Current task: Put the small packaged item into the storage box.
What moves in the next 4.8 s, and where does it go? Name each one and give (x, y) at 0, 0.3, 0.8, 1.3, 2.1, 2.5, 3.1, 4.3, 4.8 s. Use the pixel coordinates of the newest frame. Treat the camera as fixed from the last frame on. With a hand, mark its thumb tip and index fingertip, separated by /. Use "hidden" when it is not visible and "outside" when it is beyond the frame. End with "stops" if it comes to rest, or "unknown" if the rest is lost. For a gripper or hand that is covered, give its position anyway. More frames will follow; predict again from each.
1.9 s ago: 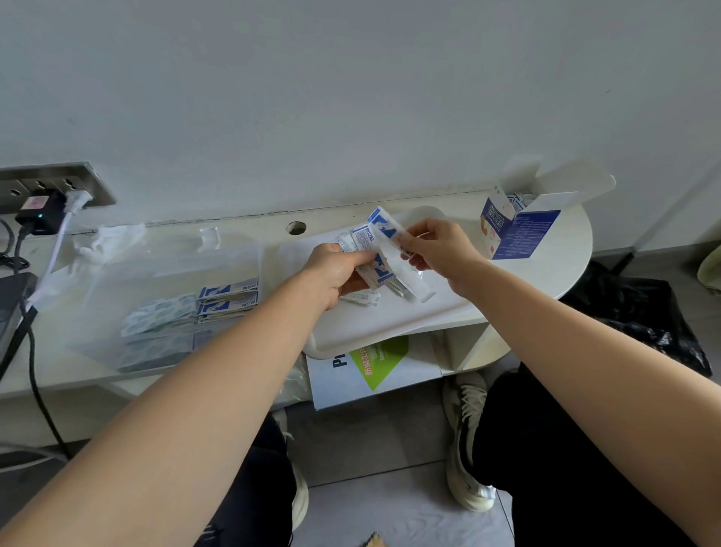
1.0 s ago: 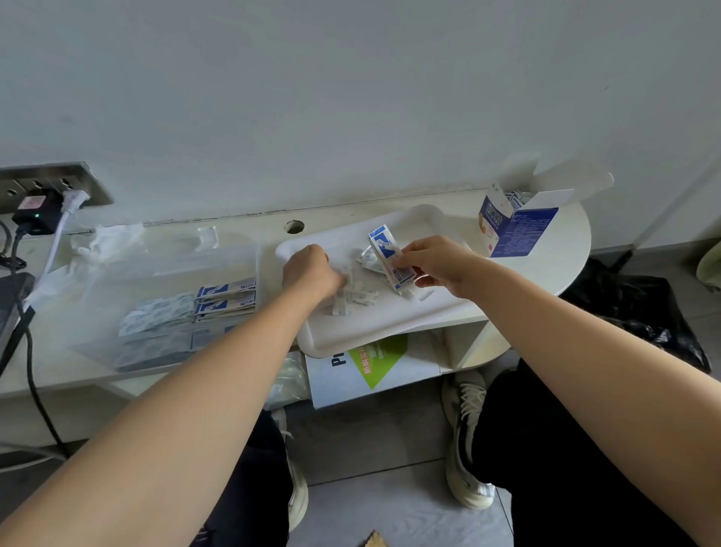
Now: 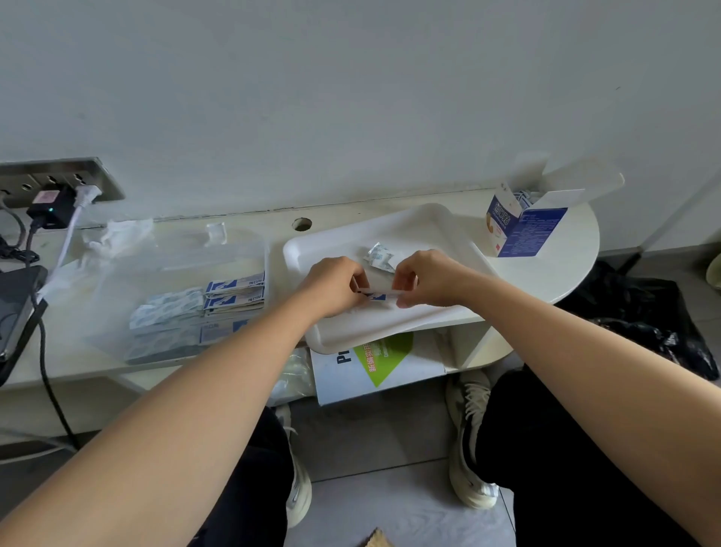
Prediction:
blue-and-white bandage packets: (381, 294) (368, 262) (239, 259) (242, 302) (237, 300) stops
bunch of pale patterned bandage packets: (379, 288) (379, 288) (379, 288) (379, 288) (379, 288) (412, 261) (435, 250) (422, 259) (411, 269)
left hand: (368, 297)/(366, 290) (344, 261)/(352, 271) (243, 261)/(246, 265) (233, 315)/(234, 313) (333, 247)/(339, 254) (375, 262)/(384, 247) (387, 274)/(391, 251) (383, 277)/(389, 262) (385, 280)/(382, 267)
right hand: (399, 302)/(398, 294) (373, 265)/(380, 262) (250, 264)/(249, 257) (245, 285)/(238, 289) (401, 289)/(423, 263) (417, 277)/(422, 262) (442, 249)/(427, 265) (423, 265)/(422, 265) (419, 271)/(417, 272)

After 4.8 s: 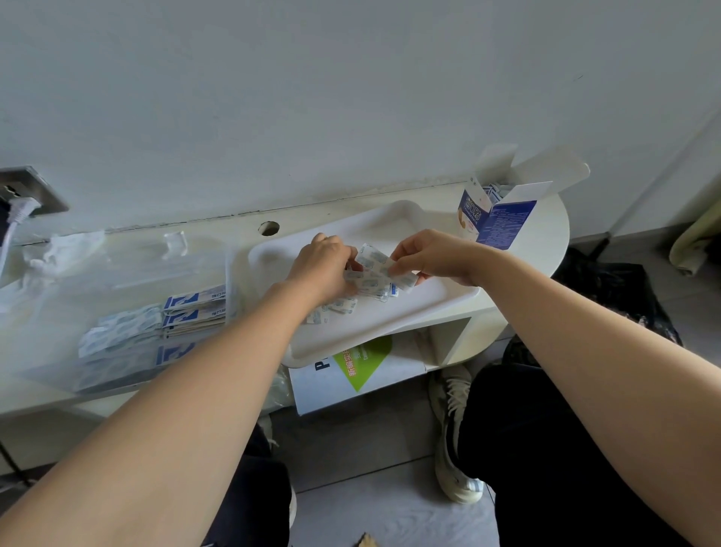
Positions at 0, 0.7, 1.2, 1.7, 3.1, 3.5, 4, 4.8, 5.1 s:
bunch of pale patterned bandage packets: (383, 271) (368, 272) (371, 287) (379, 289) (373, 293) (367, 278) (356, 283) (337, 288) (356, 288)
left hand: (358, 283)/(354, 270) (364, 285)/(358, 272) (349, 303)/(356, 282) (350, 293)/(360, 287) (362, 291)/(370, 285) (298, 295)/(321, 278) (318, 306)/(323, 286) (327, 294)/(326, 274) (318, 319)/(310, 293)
right hand: (391, 273)/(389, 274) (374, 272)/(374, 274) (395, 287)/(385, 275) (390, 294)/(388, 278) (380, 296)/(384, 280) (369, 280)/(379, 287) (363, 288)/(368, 292) (349, 298)/(357, 293) (370, 293)/(375, 289)

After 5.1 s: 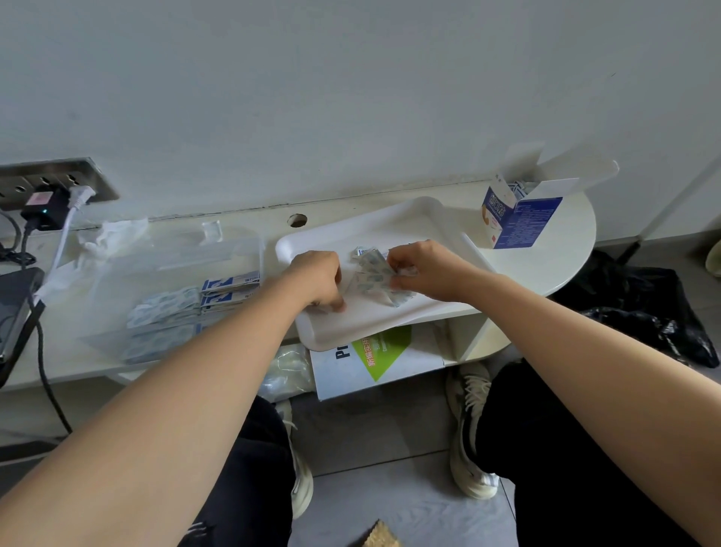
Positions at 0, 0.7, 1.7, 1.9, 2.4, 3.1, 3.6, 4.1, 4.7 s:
bunch of pale patterned bandage packets: (381, 275) (367, 270) (372, 291) (371, 292) (375, 262) (382, 257) (382, 257) (388, 253) (380, 269)
left hand: (343, 306)/(335, 282) (343, 259)/(345, 267) (357, 276)/(363, 284) (353, 279)/(368, 283) (369, 268)/(371, 250) (368, 248)/(369, 255) (368, 269)/(368, 262) (368, 249)/(372, 258) (349, 284)/(367, 261)
right hand: (393, 282)/(398, 279) (388, 276)/(384, 269) (392, 287)/(380, 274) (396, 284)/(386, 275) (393, 276)/(399, 284) (393, 262)/(382, 270) (393, 264)/(383, 271) (400, 260)/(391, 266) (402, 270)/(402, 272)

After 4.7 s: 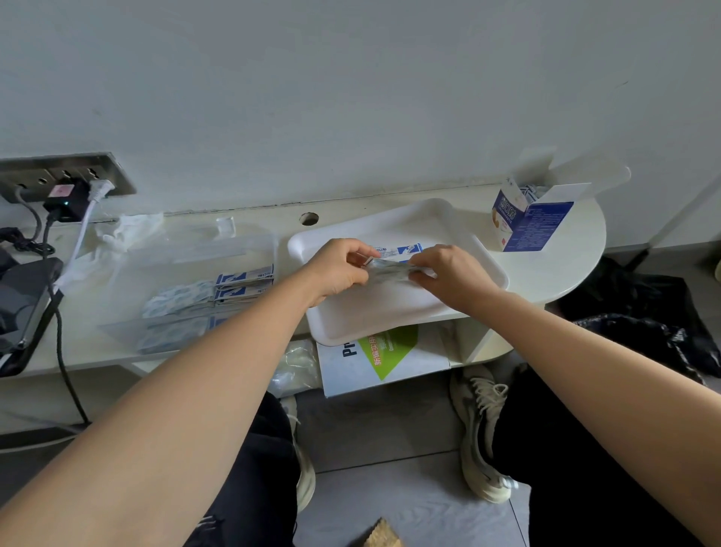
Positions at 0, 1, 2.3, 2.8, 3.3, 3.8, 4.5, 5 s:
bunch of pale patterned bandage packets: (391, 268) (410, 260) (404, 280) (403, 284) (393, 258) (242, 247) (162, 303) (192, 299)
blue-and-white bandage packets: (398, 252) (391, 230) (393, 256) stops
left hand: (360, 282)/(377, 260) (376, 225)/(367, 226) (391, 286)/(389, 279) (397, 300)/(394, 279) (371, 261)/(377, 259) (202, 243)/(225, 250) (126, 285)/(148, 287) (163, 302)/(179, 312)
right hand: (412, 270)/(412, 272) (430, 273)/(434, 281) (422, 281)/(418, 276) (416, 291)/(411, 277) (404, 258)/(402, 255) (259, 241)/(243, 238) (192, 304)/(196, 302) (199, 278)/(193, 282)

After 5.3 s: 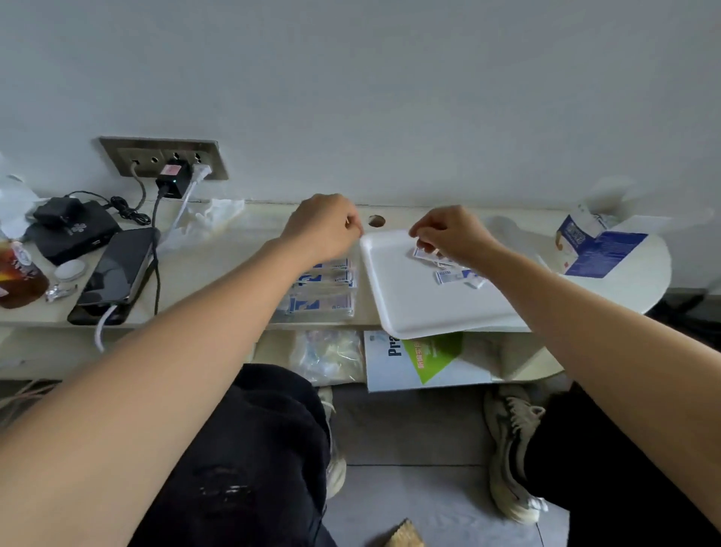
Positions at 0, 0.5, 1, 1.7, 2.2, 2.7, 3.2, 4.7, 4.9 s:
blue-and-white bandage packets: (451, 267) (456, 265) (452, 253) (461, 286) (464, 278) (460, 290) (458, 290) (326, 276) (332, 276)
left hand: (347, 223)/(362, 232) (434, 250)/(446, 239) (422, 243)/(425, 251) (452, 284)/(458, 285) (447, 280)/(452, 276) (432, 289)/(432, 282) (437, 285)/(440, 288) (323, 268)/(325, 265) (322, 270)/(326, 268)
right hand: (425, 235)/(411, 237) (458, 272)/(466, 248) (468, 257)/(474, 260) (470, 286)/(468, 287) (468, 283)/(469, 288) (469, 298)/(468, 288) (472, 297)/(473, 295) (353, 247)/(350, 242) (360, 250)/(354, 246)

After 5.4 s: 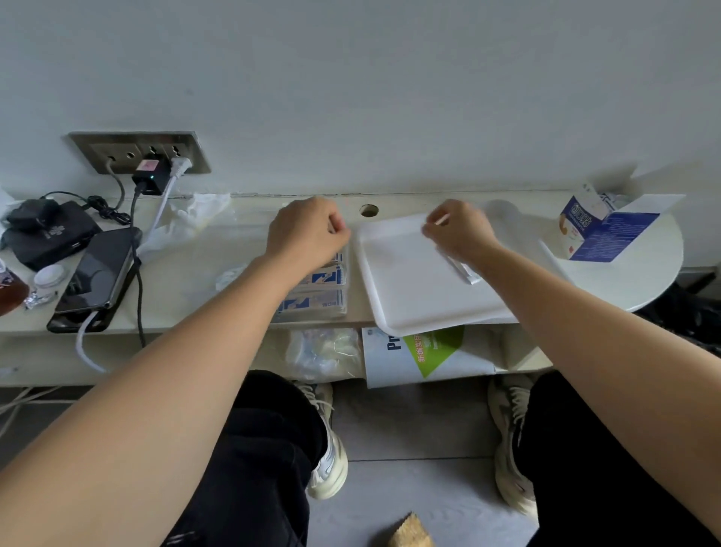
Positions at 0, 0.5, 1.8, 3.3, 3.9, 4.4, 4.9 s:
single pale patterned bandage packet: (463, 266) (451, 252) (449, 256) (285, 238) (280, 234) (262, 245) (259, 260)
left hand: (344, 227)/(343, 233) (420, 244)/(421, 245) (406, 243)/(428, 251) (243, 237)/(246, 238) (249, 260)/(256, 264) (263, 257)/(268, 219) (251, 262)/(253, 247)
right hand: (426, 227)/(430, 224) (461, 279)/(468, 256) (454, 258)/(450, 268) (321, 231)/(312, 227) (311, 231)/(303, 227) (274, 242)/(275, 235) (286, 229)/(287, 232)

